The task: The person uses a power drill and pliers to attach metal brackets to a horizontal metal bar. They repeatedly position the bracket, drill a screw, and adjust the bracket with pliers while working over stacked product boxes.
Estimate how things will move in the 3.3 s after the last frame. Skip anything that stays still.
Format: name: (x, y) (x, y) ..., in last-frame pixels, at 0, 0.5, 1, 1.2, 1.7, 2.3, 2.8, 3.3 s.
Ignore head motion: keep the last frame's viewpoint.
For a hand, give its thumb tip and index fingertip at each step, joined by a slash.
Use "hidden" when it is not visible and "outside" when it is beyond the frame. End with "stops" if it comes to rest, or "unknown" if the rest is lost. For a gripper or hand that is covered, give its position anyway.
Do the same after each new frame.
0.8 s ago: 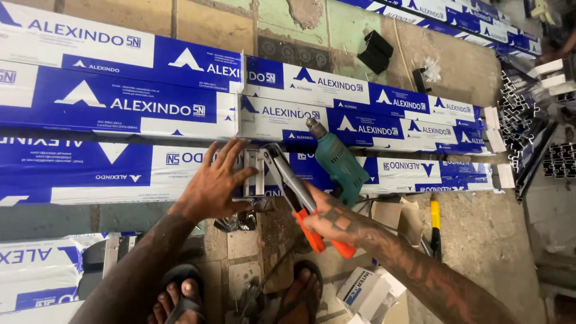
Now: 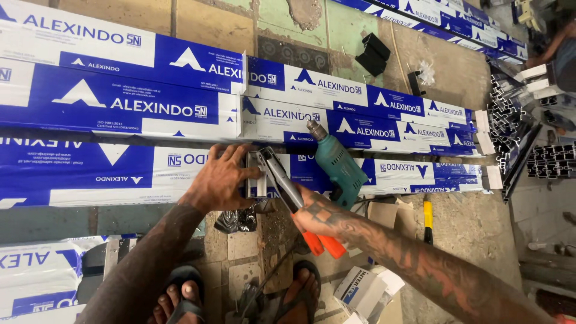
hand rivet pliers with orange handles: (298, 202) (294, 200) (304, 192) (301, 200) (295, 192) (302, 195) (325, 181) (274, 270)
left hand: (251, 206)/(264, 176) (254, 206)/(263, 177) (257, 203)/(260, 180) (256, 204)/(263, 178) (256, 205)/(262, 181) (259, 205)/(262, 181) (256, 206)/(259, 180) (287, 287)/(274, 248)
right hand: (296, 232)/(284, 192) (279, 206)/(297, 199) (300, 195)/(294, 165) (290, 211)/(302, 201) (301, 194)/(297, 175) (285, 205)/(306, 202) (317, 186)/(308, 188) (267, 274)/(262, 274)

